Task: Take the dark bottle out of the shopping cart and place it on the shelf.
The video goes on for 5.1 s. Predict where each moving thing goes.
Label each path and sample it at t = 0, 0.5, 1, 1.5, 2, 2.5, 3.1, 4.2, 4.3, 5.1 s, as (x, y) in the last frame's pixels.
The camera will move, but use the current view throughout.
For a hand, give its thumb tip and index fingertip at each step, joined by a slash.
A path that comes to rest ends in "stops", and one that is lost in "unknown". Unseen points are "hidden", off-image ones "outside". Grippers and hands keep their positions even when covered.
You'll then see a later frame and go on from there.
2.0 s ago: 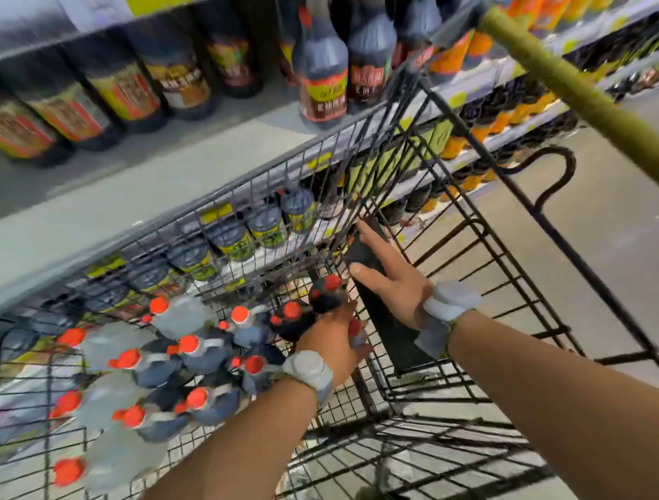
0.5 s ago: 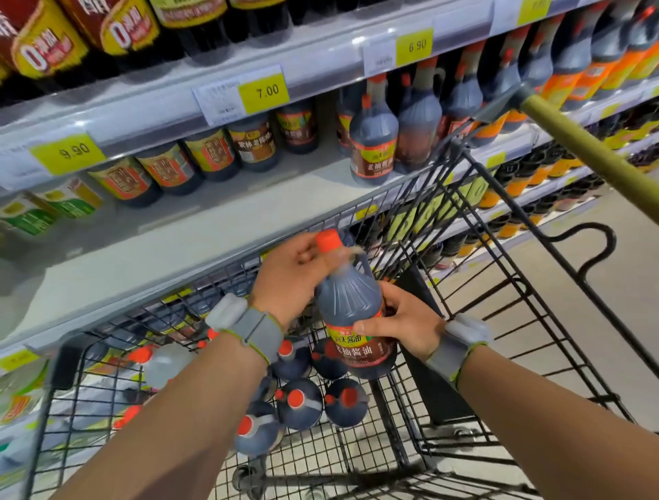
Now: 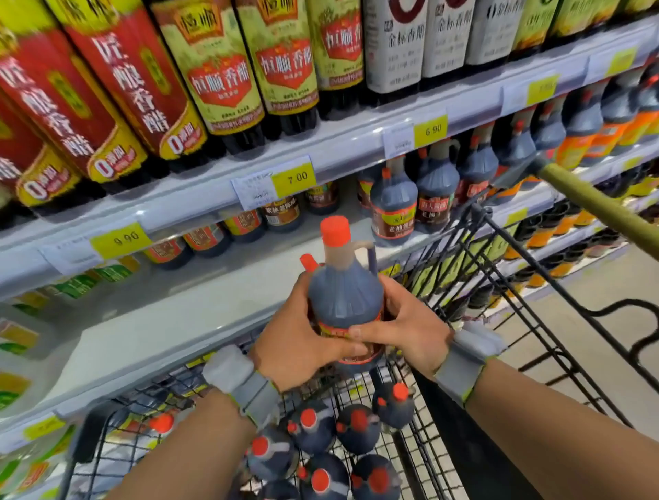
dark soy sauce bottle with red cap: (347, 304) (336, 261) (333, 225) (335, 215) (340, 216) (341, 211) (340, 199) (332, 191) stops
left hand: (364, 349)/(337, 271) (342, 280)/(323, 225) (349, 256)/(325, 215) (352, 248)/(326, 219) (341, 245)/(324, 230) (352, 235)/(325, 222) (348, 220)/(322, 204) (348, 215)/(320, 198) (349, 214)/(322, 199) (356, 211)/(323, 194)
right hand: (349, 334)/(347, 281) (368, 295)/(361, 238) (362, 302)/(366, 264) (350, 284)/(369, 274) (340, 264)/(351, 260) (338, 278)/(357, 267) (343, 274)/(364, 274) (339, 278)/(365, 274) (341, 280)/(369, 279) (343, 284)/(361, 267)

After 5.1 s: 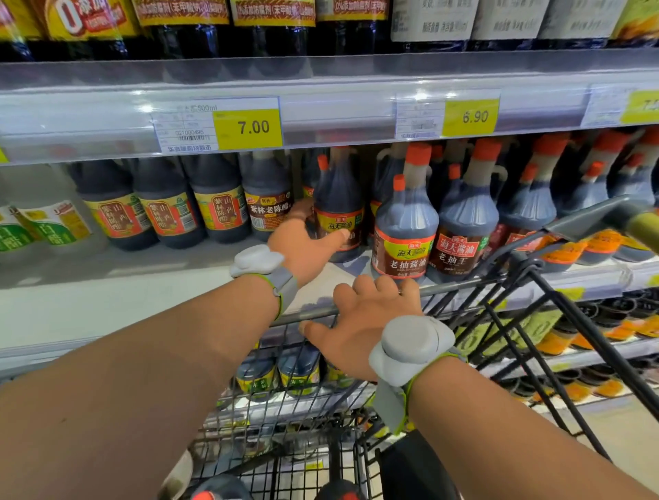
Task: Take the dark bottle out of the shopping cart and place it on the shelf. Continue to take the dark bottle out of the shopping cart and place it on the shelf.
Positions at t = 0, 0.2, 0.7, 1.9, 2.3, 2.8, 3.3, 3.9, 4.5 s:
dark soy sauce bottle with red cap: (338, 491) (338, 491) (338, 491) outside outside (295, 420) (267, 270) (307, 224) (341, 228)
left hand: (351, 230)/(320, 204) (347, 248)/(318, 203) (310, 420)/(293, 311) outside/(317, 433) outside/(309, 434) (304, 498)/(297, 381) (274, 284)/(266, 264) (334, 240)/(300, 213) (355, 262)/(324, 231)
right hand: (303, 321)/(340, 307) (305, 319)/(336, 281) (314, 467)/(342, 351) outside (325, 453)/(326, 431) (286, 336)/(302, 292) (316, 295)/(330, 247) (309, 327)/(345, 260) (313, 335)/(343, 267)

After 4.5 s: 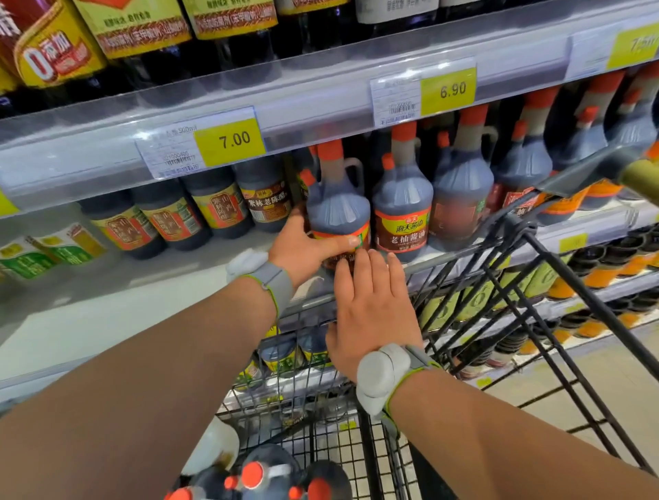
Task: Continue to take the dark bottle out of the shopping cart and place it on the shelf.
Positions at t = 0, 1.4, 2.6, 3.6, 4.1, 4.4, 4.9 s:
dark soy sauce bottle with red cap: (324, 482) (324, 482) (324, 482) (333, 478) (325, 425) (309, 426) (268, 327)
left hand: (355, 243)/(322, 216) (356, 242)/(315, 209) (275, 477)/(261, 377) outside/(285, 409) (319, 487)/(313, 403) (290, 467)/(305, 401) (255, 351)/(250, 316)
right hand: (325, 318)/(344, 251) (336, 336)/(346, 293) (298, 473)/(301, 382) (313, 477)/(317, 460) (309, 376)/(307, 362) (300, 345)/(307, 329) (237, 412)/(262, 349)

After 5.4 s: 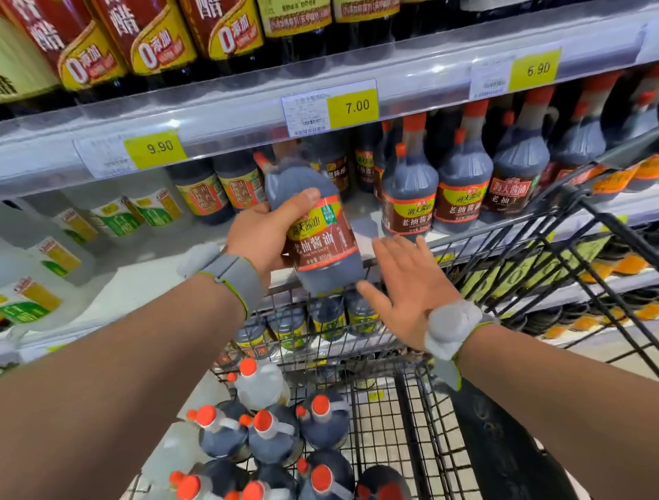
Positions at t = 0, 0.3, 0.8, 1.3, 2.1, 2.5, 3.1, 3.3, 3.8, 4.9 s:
dark soy sauce bottle with red cap: (312, 222) (314, 202) (334, 201) (334, 193) (340, 186) (343, 182) (348, 180) (349, 179) (352, 174) (352, 174)
left hand: (318, 197)/(308, 202) (332, 183)/(304, 179) (355, 203)/(320, 185) (353, 214)/(321, 188) (352, 204)/(322, 188) (350, 199)/(330, 179) (353, 197)/(332, 175) (355, 196)/(330, 171) (348, 244)/(330, 188) (360, 467)/(347, 376)
right hand: (360, 277)/(375, 239) (355, 281)/(375, 243) (355, 283)/(375, 261) (355, 270)/(382, 270) (351, 265)/(379, 269) (352, 264)/(379, 268) (353, 265)/(380, 269) (354, 265)/(380, 268) (353, 285)/(368, 245) outside/(337, 442)

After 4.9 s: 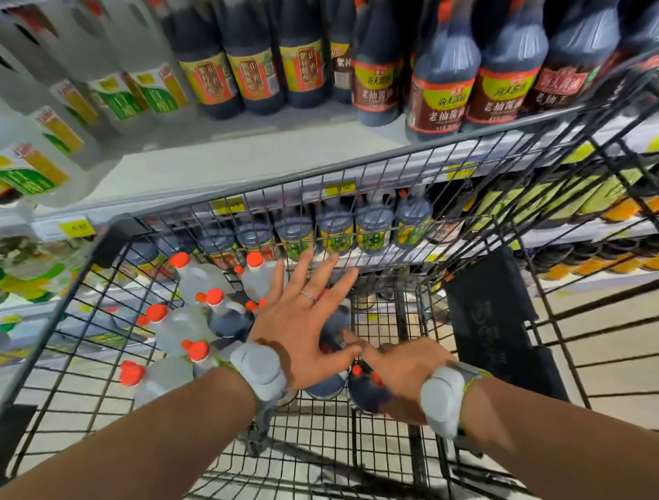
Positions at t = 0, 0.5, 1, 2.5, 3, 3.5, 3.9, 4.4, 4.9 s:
dark soy sauce bottle with red cap: (368, 389) (371, 389) (376, 370) (347, 133) (357, 85) (368, 101) (370, 103) (373, 98) (376, 98)
left hand: (359, 346)/(354, 266) (368, 382)/(369, 300) (373, 373)/(363, 279) (378, 91)/(359, 91) (393, 54)/(358, 37) (416, 86)/(365, 66) (376, 121)/(354, 79) (390, 109)/(352, 67) (397, 110)/(352, 71)
right hand: (369, 381)/(338, 329) (385, 381)/(385, 376) (372, 340)/(385, 336) (376, 108)/(389, 68) (385, 142)/(404, 108) (381, 154)/(403, 121) (381, 157)/(405, 131) (380, 152)/(403, 149) (382, 152)/(404, 145)

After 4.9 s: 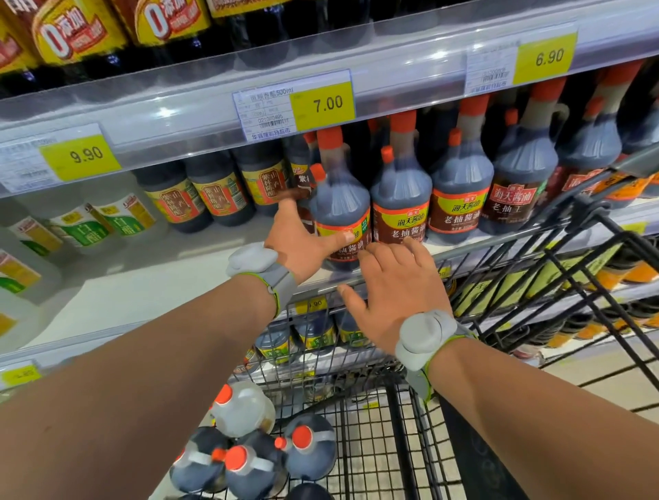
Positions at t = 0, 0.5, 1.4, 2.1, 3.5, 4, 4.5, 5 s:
dark soy sauce bottle with red cap: (340, 206) (354, 213) stops
dark vinegar bottle with red cap and white handle: (309, 446) (309, 446) (309, 446) (306, 446) (233, 232) (259, 223) (262, 217) (269, 215)
left hand: (355, 234)/(309, 197) (309, 287)/(272, 209) (286, 471)/(280, 372) (295, 477)/(280, 377) (205, 211)/(200, 199) (267, 218)/(240, 197) (261, 257)/(234, 221) (269, 244)/(243, 224)
right hand: (343, 283)/(368, 264) (321, 317)/(340, 249) (289, 466)/(290, 401) (296, 437)/(297, 426) (247, 295)/(268, 233) (266, 324)/(278, 265) (262, 331)/(282, 278) (259, 331)/(284, 285)

